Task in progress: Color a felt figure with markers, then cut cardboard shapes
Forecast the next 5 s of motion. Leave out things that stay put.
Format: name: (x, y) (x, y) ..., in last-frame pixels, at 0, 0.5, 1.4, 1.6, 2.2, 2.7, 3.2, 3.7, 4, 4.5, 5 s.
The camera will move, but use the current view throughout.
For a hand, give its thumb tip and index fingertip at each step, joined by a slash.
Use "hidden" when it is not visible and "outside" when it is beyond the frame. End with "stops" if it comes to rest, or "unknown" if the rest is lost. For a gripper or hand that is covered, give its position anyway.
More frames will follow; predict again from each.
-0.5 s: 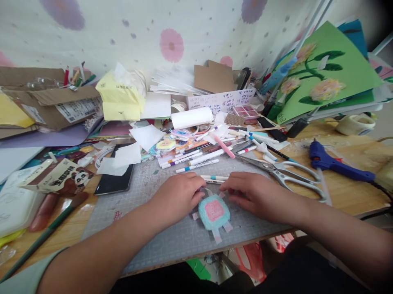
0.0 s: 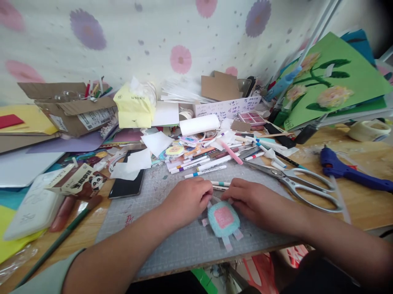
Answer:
teal and pink felt figure: (223, 218) (220, 218) (217, 210) (219, 210) (222, 210) (220, 212) (220, 215) (220, 217) (220, 218) (219, 216) (212, 213)
left hand: (207, 195)/(210, 200) (211, 194)/(210, 197) (210, 182)/(204, 183) (209, 181)/(205, 182) (212, 186)/(207, 182) (212, 190)/(208, 182) (213, 193)/(211, 188) (211, 195)/(209, 190) (211, 191)/(209, 191) (213, 194)/(210, 188) (206, 187)/(204, 184)
right hand: (236, 200)/(222, 204) (245, 199)/(236, 201) (233, 208)/(221, 200) (231, 207)/(220, 200) (233, 208)/(223, 203) (230, 210)/(221, 208) (229, 212)/(221, 213) (229, 215)/(221, 214) (228, 215)/(220, 215) (228, 213)/(219, 211) (238, 201)/(237, 208)

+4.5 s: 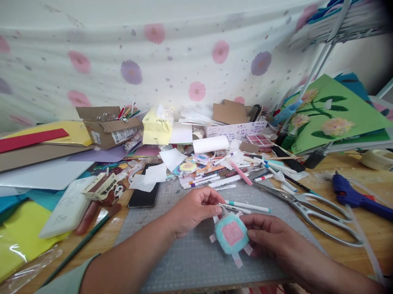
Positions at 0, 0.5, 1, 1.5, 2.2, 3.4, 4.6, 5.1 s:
teal and pink felt figure: (232, 234) (225, 231) (226, 238) (222, 225) (205, 233) (195, 221) stops
white marker with teal band: (247, 206) (247, 206) (247, 206) (247, 206) (247, 206) (241, 198) (223, 189) (225, 188)
white marker with lime green band: (236, 209) (236, 209) (236, 209) (236, 209) (236, 209) (240, 203) (222, 193) (227, 194)
left hand: (227, 210)/(224, 204) (220, 203)/(218, 200) (225, 210)/(223, 207) (221, 199)/(217, 197) (215, 206)/(213, 205) (190, 186)/(188, 190) (196, 189)/(195, 191) (191, 181)/(192, 184)
right hand: (241, 231)/(232, 229) (251, 220)/(250, 228) (274, 224)/(269, 227) (279, 241)/(268, 239) (262, 220)/(251, 215) (263, 208)/(255, 205) (239, 192)/(240, 197) (254, 202)/(255, 207)

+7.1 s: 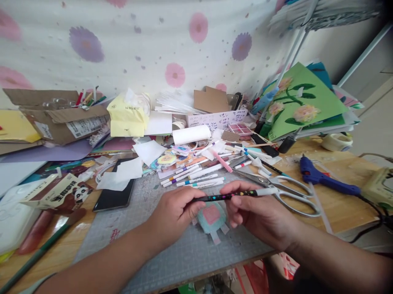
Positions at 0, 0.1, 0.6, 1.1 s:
black dotted marker with white cap: (233, 195) (229, 192) (231, 184) (254, 227)
left hand: (205, 202)/(208, 202) (203, 201)/(205, 200) (201, 200)/(202, 204) (226, 251)/(211, 249)
right hand: (233, 201)/(226, 193) (240, 189)/(238, 187) (268, 193)/(260, 184) (224, 235)/(218, 236)

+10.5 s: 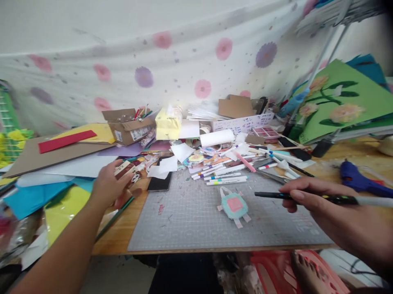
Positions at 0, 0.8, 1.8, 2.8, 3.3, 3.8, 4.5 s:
black dotted marker with white cap: hidden (311, 198) (257, 181) hidden hidden (271, 196) (269, 184)
brown panda-print packet: (125, 171) (134, 172) stops
left hand: (132, 170)/(125, 161) (153, 165)/(147, 158) (235, 190)/(233, 193) unknown

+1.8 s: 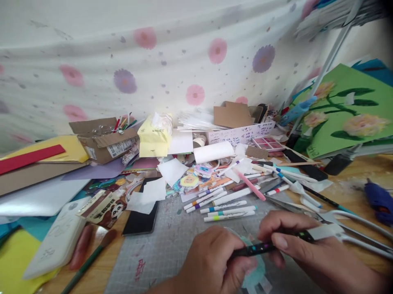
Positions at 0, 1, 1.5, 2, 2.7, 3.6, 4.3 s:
teal and pink felt figure: (254, 268) (254, 268) (254, 268) (254, 268) (249, 258) stops
black dotted marker with white cap: (286, 241) hidden hidden (318, 279) (301, 241) (296, 244) (294, 241)

